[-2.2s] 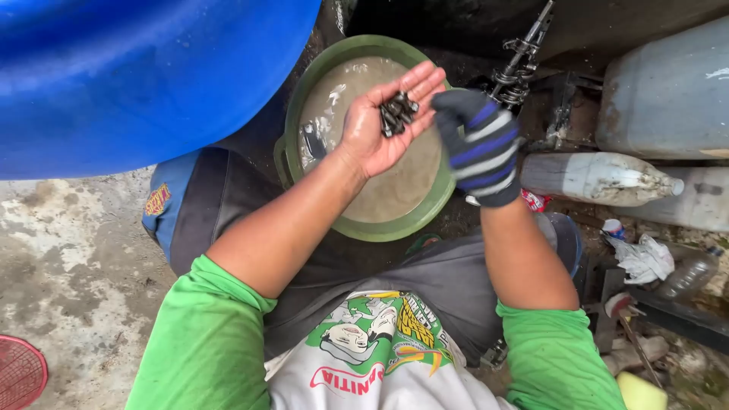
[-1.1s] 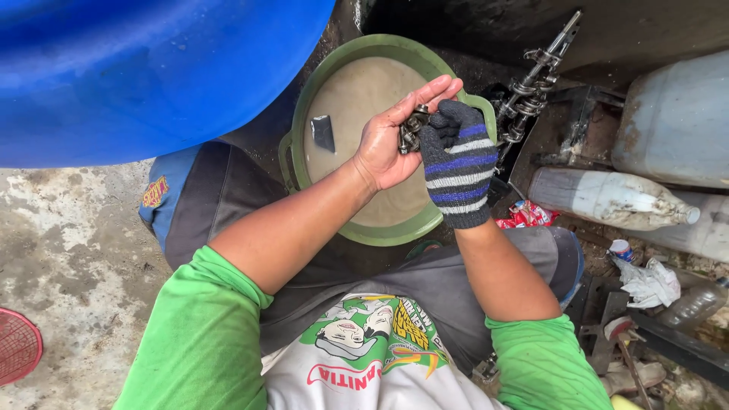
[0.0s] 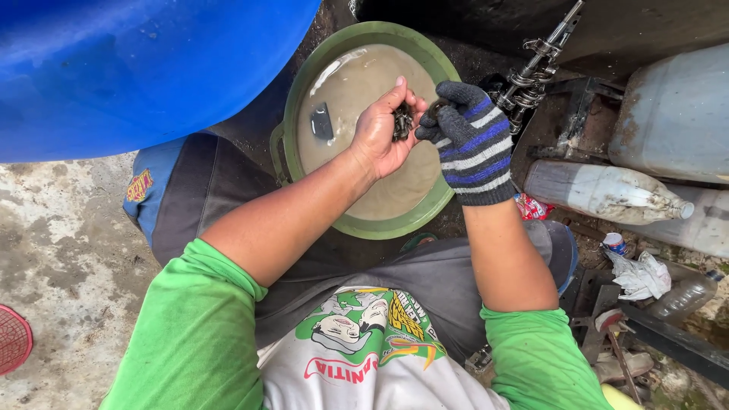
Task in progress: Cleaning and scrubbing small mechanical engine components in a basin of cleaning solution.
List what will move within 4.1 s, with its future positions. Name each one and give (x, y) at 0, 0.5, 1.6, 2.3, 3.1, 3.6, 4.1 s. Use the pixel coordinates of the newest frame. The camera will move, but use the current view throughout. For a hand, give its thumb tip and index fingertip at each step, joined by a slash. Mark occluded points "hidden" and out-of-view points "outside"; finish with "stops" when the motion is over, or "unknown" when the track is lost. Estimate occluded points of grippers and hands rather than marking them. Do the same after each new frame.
bunch of small dark metal bolts: (401, 122) (380, 95) (381, 89) (376, 84) (374, 81) (373, 87) hidden
left hand: (400, 79)/(408, 101) (372, 52)/(383, 71) (373, 44)/(385, 64) (368, 39)/(380, 58) (364, 37)/(378, 54) (349, 32)/(372, 66) (417, 85)/(418, 102)
right hand: (443, 113)/(445, 90) (433, 113)/(429, 103) (429, 103)/(421, 124) (422, 106)/(407, 110) (402, 110)/(400, 112) (401, 144)/(403, 136) (436, 107)/(432, 83)

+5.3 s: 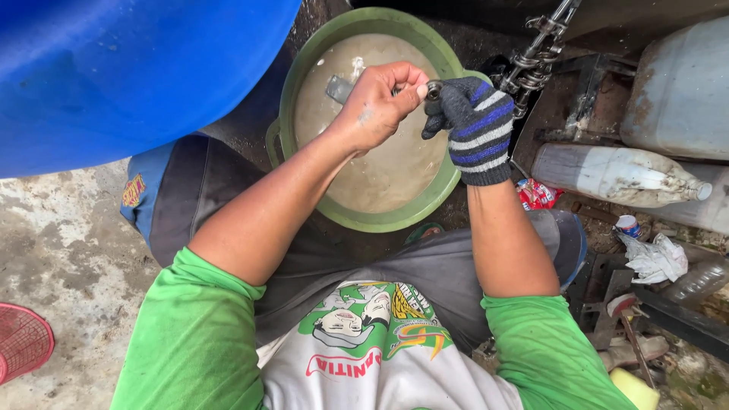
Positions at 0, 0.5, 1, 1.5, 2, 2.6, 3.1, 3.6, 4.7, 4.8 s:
left hand: (427, 90)/(428, 95) (438, 89)/(431, 105) (425, 76)/(431, 93) (408, 73)/(420, 91) (414, 82)/(424, 98) (444, 106)/(428, 124) (423, 84)/(428, 97) (423, 80)/(428, 94) (432, 88)/(430, 107) (427, 89)/(427, 108)
right hand: (441, 87)/(435, 92) (449, 84)/(443, 90) (435, 94)/(437, 81) (422, 91)/(428, 76) (434, 85)/(430, 80) (445, 92)/(453, 107) (439, 98)/(438, 85) (432, 93)/(435, 74) (449, 90)/(438, 84) (445, 97)/(438, 87)

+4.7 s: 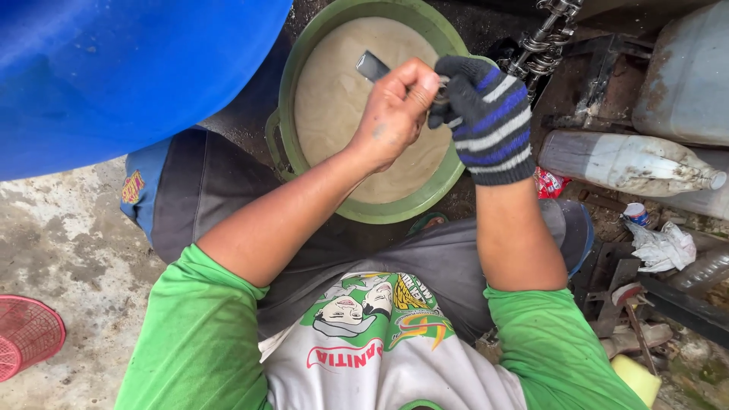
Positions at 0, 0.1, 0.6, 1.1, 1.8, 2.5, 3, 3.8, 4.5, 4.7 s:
small round metal valve retainer: (441, 89) (439, 88) (431, 89) (420, 84) hidden hidden hidden hidden hidden hidden
left hand: (434, 76)/(432, 96) (429, 77)/(429, 97) (422, 83)/(418, 107) (412, 67)/(412, 92) (425, 86)/(417, 104) (398, 67)/(404, 92) (374, 10)/(382, 39) (363, 11)/(368, 36) (388, 38)/(419, 41) (395, 45)/(437, 35)
right hand: (452, 78)/(441, 72) (448, 85)/(441, 74) (437, 86)/(429, 79) (426, 88)/(420, 69) (416, 88)/(418, 98) (405, 89)/(408, 88) (390, 101)/(388, 119) (403, 90)/(397, 62) (527, 132)/(532, 123) (521, 84)/(509, 73)

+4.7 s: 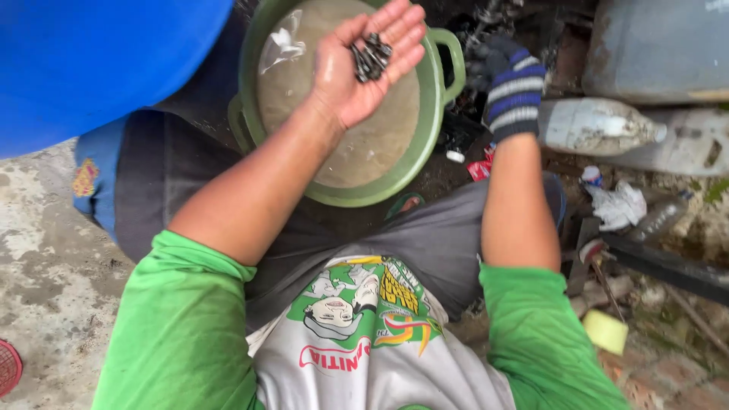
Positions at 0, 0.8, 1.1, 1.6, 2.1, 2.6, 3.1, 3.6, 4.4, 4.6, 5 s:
bunch of small dark metal bolts: (370, 57) (376, 91) (380, 98) (378, 70) (379, 67) (380, 79) (376, 80) (370, 65) (383, 72) hidden hidden
small round metal valve retainer: hidden hidden (415, 54) (412, 53) (408, 61) (405, 56) (401, 50) (398, 45) (409, 59) stops
left hand: (363, 15)/(405, 2) (376, 49)/(409, 41) (389, 47)/(388, 74) (405, 53)/(401, 63) (402, 52)/(401, 62) (400, 58)/(395, 65) (393, 62)/(388, 66) (397, 45)/(400, 30) (411, 60)/(407, 53) (421, 71)/(412, 55) (414, 59)/(405, 41)
right hand: (492, 52)/(479, 41) (399, 70)/(397, 52) (413, 63)/(411, 43) (413, 60)/(415, 35) (419, 59)/(413, 46) (403, 60)/(401, 51) (397, 60)/(391, 50) (413, 50)/(409, 22) (416, 48)/(414, 47) (420, 51)/(420, 51) (417, 49)/(418, 42)

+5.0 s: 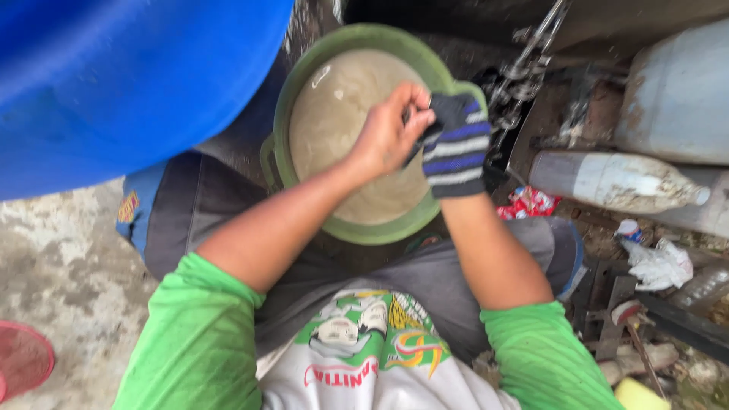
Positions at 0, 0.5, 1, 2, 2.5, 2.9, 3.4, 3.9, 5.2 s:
bunch of small dark metal bolts: hidden hidden (396, 110) hidden hidden hidden hidden (357, 103) (405, 131)
small round metal valve retainer: (424, 116) (422, 112) (420, 98) hidden hidden hidden hidden hidden hidden
left hand: (428, 118)/(421, 102) (428, 123)/(419, 104) (425, 104)/(421, 101) (399, 91)/(403, 99) (367, 56)/(374, 68) (353, 51)/(364, 66) (354, 62)/(362, 76) (349, 72)/(365, 89) (397, 108)/(427, 105)
right hand: (433, 108)/(434, 102) (430, 103)/(435, 97) (432, 102)/(436, 86) (409, 106)/(402, 97) (385, 148)/(390, 152) (388, 144)/(391, 149) (403, 106)/(400, 109) (412, 127)/(412, 125) (415, 139)/(421, 115)

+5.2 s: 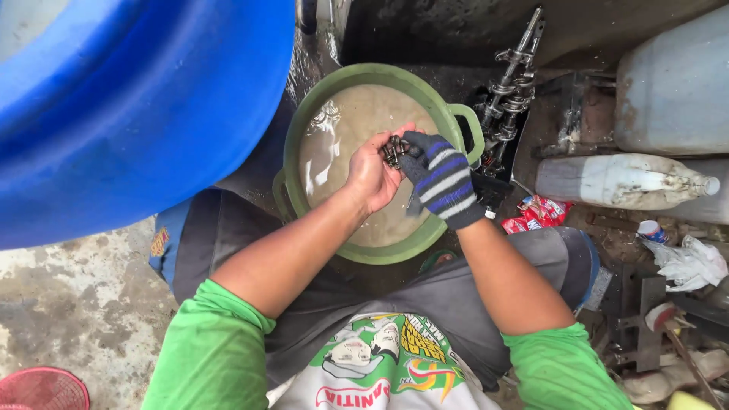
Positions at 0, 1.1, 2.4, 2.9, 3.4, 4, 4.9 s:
bunch of small dark metal bolts: (394, 151) hidden (389, 151) (408, 144) hidden hidden hidden
left hand: (386, 131)/(414, 126) (399, 133)/(403, 160) (367, 130)/(395, 120) (367, 127)/(388, 117) (351, 150)/(355, 150) (358, 175)/(349, 167) (368, 148)/(382, 149)
right hand: (402, 158)/(406, 135) (404, 142)/(398, 127) (397, 139)/(393, 132) (415, 137)/(410, 125) (388, 167)/(388, 166) (390, 155)/(381, 168) (391, 134)/(373, 143)

